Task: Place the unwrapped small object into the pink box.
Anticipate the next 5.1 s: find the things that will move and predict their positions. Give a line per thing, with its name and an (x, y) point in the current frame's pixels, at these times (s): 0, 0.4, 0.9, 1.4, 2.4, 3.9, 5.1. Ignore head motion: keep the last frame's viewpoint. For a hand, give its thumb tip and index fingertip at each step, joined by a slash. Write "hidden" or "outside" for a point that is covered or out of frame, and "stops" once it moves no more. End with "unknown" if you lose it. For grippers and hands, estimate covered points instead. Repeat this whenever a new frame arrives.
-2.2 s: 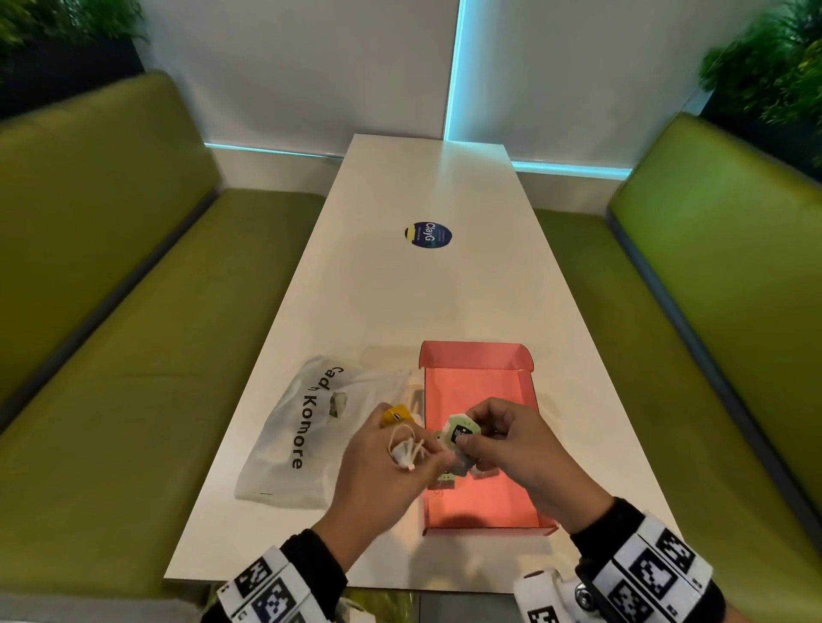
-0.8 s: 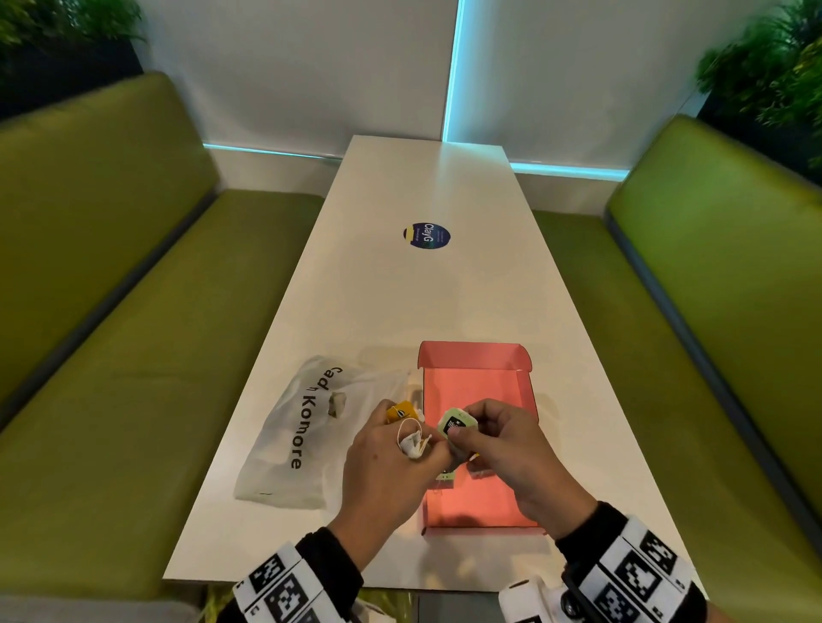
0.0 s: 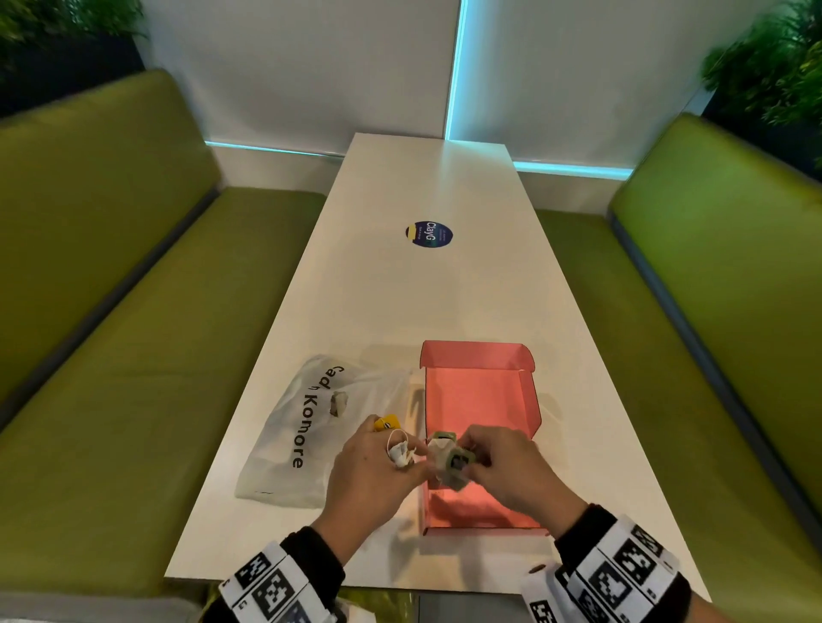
bunch of tea bags: (397, 444) (412, 468) (410, 471) (409, 472) (418, 455) (419, 481) (411, 471)
yellow-tagged tea bag: hidden hidden hidden hidden (431, 434) (488, 470) (472, 463)
left hand: (438, 460)/(431, 457) (450, 492)/(418, 479) (447, 497)/(418, 485) (447, 493)/(419, 478) (455, 480)/(447, 407) (449, 512)/(432, 479) (432, 486)/(440, 457)
right hand: (467, 465)/(451, 459) (452, 456)/(445, 448) (459, 505)/(471, 490) (467, 487)/(470, 479) (438, 446)/(453, 443) (496, 456)/(481, 442) (487, 453)/(483, 424)

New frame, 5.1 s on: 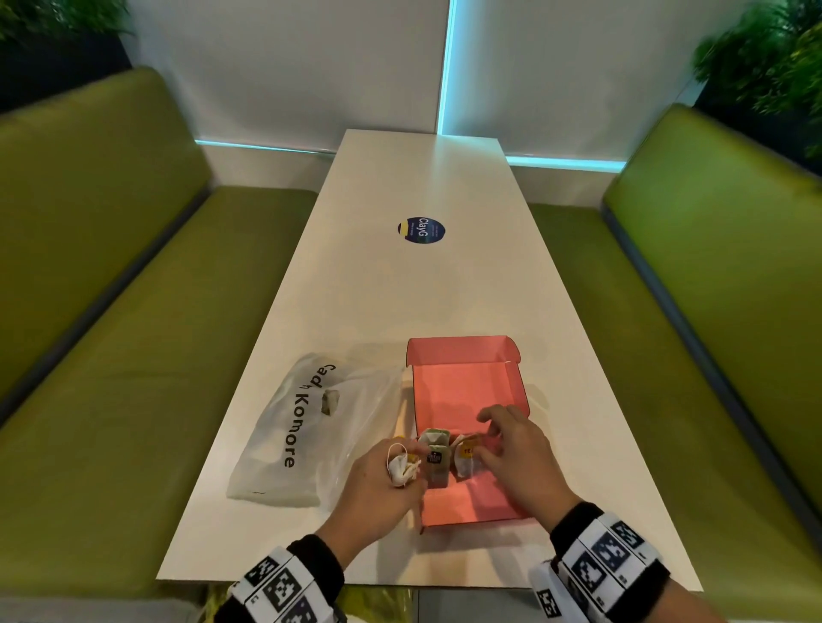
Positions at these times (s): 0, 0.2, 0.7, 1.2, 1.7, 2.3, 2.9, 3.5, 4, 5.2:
bunch of tea bags: (402, 468) (401, 455) (414, 465) (414, 466) (421, 473) (393, 451) (395, 455) (408, 488) (408, 489) (413, 474)
yellow-tagged tea bag: hidden hidden (437, 443) (438, 447) (439, 439) (452, 442) (462, 445) (467, 463) (466, 460) hidden
left hand: (424, 483)/(432, 453) (425, 477)/(437, 423) (445, 494)/(449, 407) (456, 507)/(414, 385) (446, 504)/(422, 385) (424, 465)/(430, 425) (429, 461)/(427, 449) (431, 508)/(412, 494) (432, 508)/(414, 494) (442, 514)/(448, 472)
right hand: (479, 448)/(475, 419) (469, 451)/(469, 446) (442, 442)/(452, 444) (440, 458)/(450, 431) (437, 452)/(449, 443) (462, 443)/(466, 434) (470, 441)/(475, 435) (477, 463)/(467, 458) (467, 477)/(475, 459) (422, 481)/(408, 442)

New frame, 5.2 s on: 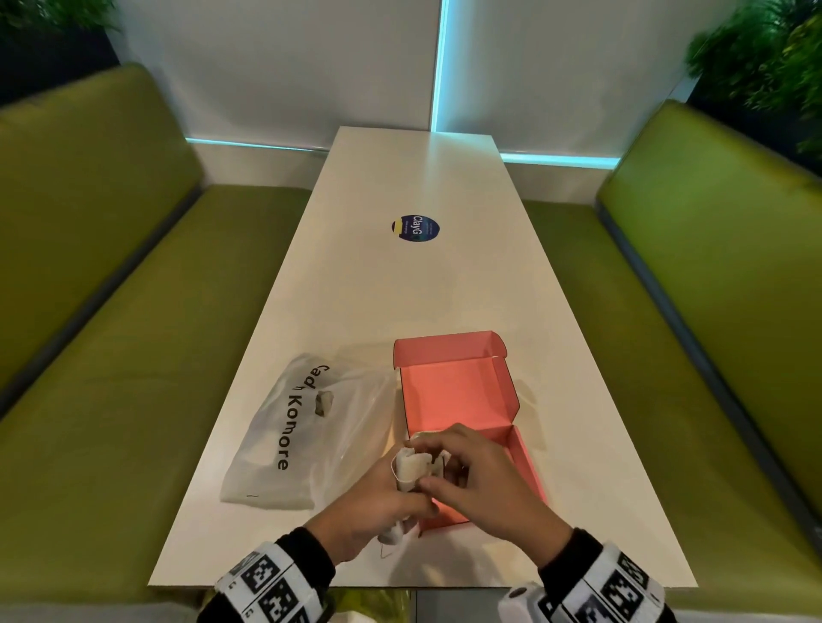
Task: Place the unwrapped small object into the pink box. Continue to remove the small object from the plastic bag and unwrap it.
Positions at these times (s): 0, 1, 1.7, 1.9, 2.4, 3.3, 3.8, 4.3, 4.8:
bunch of tea bags: (407, 475) (392, 462) (376, 462) (373, 469) (380, 468) (389, 469) (387, 469) (386, 463) (387, 460)
yellow-tagged tea bag: (417, 466) (420, 468) (435, 461) (438, 467) (443, 464) (442, 463) (441, 459) (450, 456) (444, 452)
left hand: (436, 515)/(443, 473) (419, 453)/(421, 474) (402, 441)/(398, 471) (394, 422)/(381, 473) (415, 436)/(407, 457) (429, 445)/(424, 483) (427, 461)/(425, 467) (420, 457)/(424, 468) (421, 460)/(409, 475)
right hand: (416, 482)/(402, 444) (419, 472)/(445, 461) (456, 459)/(450, 451) (452, 457)/(447, 457) (463, 453)/(454, 454) (455, 445)/(454, 453) (449, 446)/(449, 450) (431, 465)/(442, 465) (445, 460)/(441, 453)

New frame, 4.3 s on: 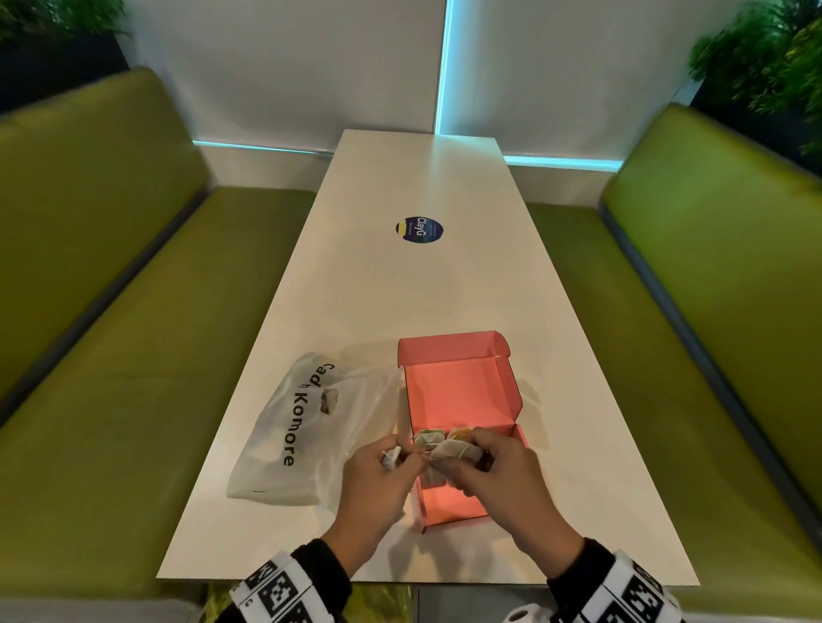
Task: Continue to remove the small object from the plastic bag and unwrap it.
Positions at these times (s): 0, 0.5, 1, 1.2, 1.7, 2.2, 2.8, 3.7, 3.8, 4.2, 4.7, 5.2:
bunch of tea bags: (390, 459) (392, 456) (400, 460) (397, 486) (397, 500) (396, 471) (402, 482) (405, 503) (406, 503) (405, 488) (398, 494) (385, 525)
yellow-tagged tea bag: (453, 452) (448, 448) (456, 452) (460, 440) (459, 452) (447, 454) (456, 477) (463, 478) stops
yellow-tagged tea bag: hidden hidden hidden hidden hidden hidden hidden hidden hidden hidden (409, 468) (430, 463)
left hand: (424, 454)/(428, 464) (425, 457)/(413, 471) (431, 464)/(427, 476) (432, 466)/(424, 474) (442, 469)/(435, 479) (449, 464)/(448, 469) (447, 491)/(440, 502) (435, 516)/(441, 502) (435, 515)/(442, 503) (434, 526)/(438, 448) (419, 519)/(441, 439) (447, 498)/(443, 443)
right hand: (435, 461)/(446, 461) (448, 456)/(445, 449) (441, 469)/(447, 455) (442, 459)/(454, 447) (439, 473)/(435, 455) (457, 439)/(448, 458) (481, 457)/(448, 409) (467, 476)/(454, 469) (466, 470)/(454, 446) (439, 479)/(434, 463) (418, 520)/(416, 486) (449, 457)/(447, 460)

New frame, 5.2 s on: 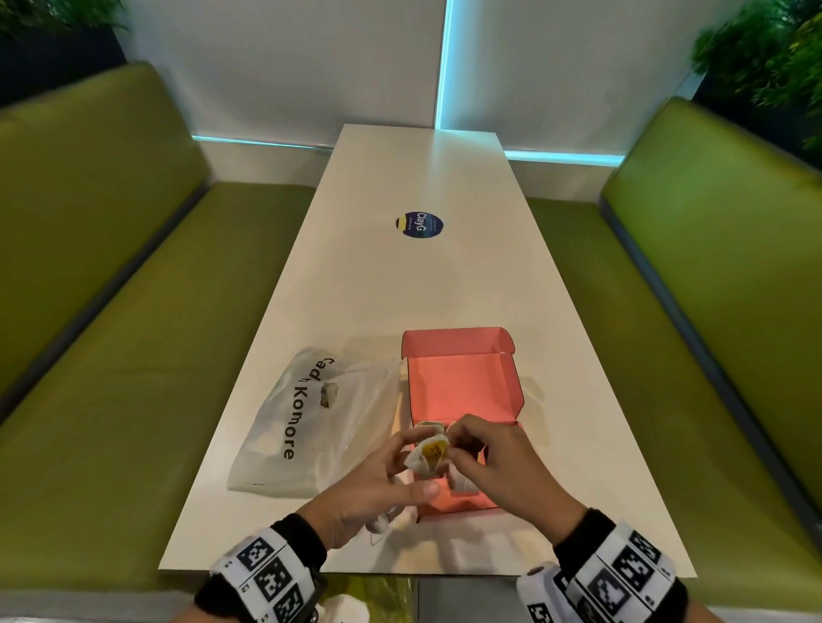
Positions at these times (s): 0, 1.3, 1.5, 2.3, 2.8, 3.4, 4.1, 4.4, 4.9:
bunch of tea bags: (384, 516) hidden hidden hidden (388, 513) hidden hidden (403, 485) (385, 507)
yellow-tagged tea bag: (429, 456) (449, 440) (446, 439) (450, 443) (444, 445) (461, 461) (470, 473) stops
yellow-tagged tea bag: hidden hidden hidden hidden hidden hidden hidden (415, 466) (433, 452)
left hand: (446, 490)/(442, 436) (440, 463)/(422, 469) (441, 467)/(428, 473) (430, 466)/(427, 472) (436, 455)/(444, 446) (439, 493)/(435, 463) (427, 459)/(433, 458) (394, 401)/(436, 419) (412, 426)/(435, 442)
right hand: (449, 450)/(446, 453) (443, 451)/(439, 452) (438, 451)/(435, 454) (446, 454)/(443, 463) (442, 457)/(438, 451) (474, 456)/(474, 459) (476, 457)/(471, 444) (412, 495)/(398, 451) (441, 458)/(441, 459)

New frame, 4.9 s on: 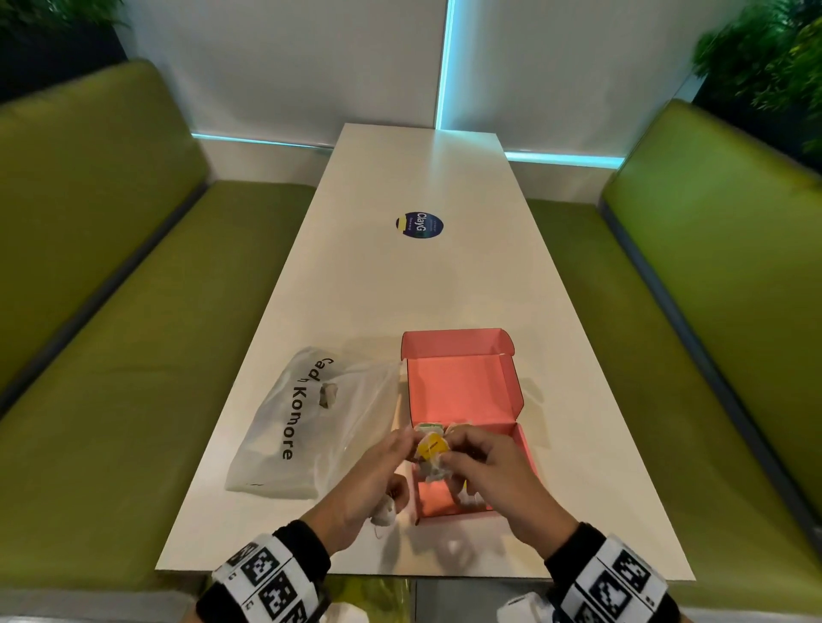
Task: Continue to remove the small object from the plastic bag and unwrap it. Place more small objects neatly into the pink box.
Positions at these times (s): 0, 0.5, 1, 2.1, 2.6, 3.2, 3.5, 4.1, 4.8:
yellow-tagged tea bag: (470, 489) (470, 489) (470, 489) (470, 489) (482, 462) (474, 464) (470, 462) (467, 466) hidden
yellow-tagged tea bag: (433, 453) (431, 455) (438, 460) (478, 485) (498, 471) (485, 488) (480, 490) (470, 490) (471, 494)
left hand: (412, 428)/(434, 444) (415, 440)/(420, 454) (425, 439)/(431, 441) (452, 486)/(446, 476) (467, 467)/(466, 448) (460, 463)/(461, 448) (454, 460)/(455, 448) (460, 459)/(455, 443) (428, 394)/(448, 390)
right hand: (440, 459)/(440, 461) (447, 492)/(437, 464) (436, 488)/(445, 481) (487, 499)/(486, 487) (505, 485)/(505, 475) (489, 499)/(494, 489) (483, 500)/(487, 491) (478, 496)/(492, 498) (438, 479)/(444, 437)

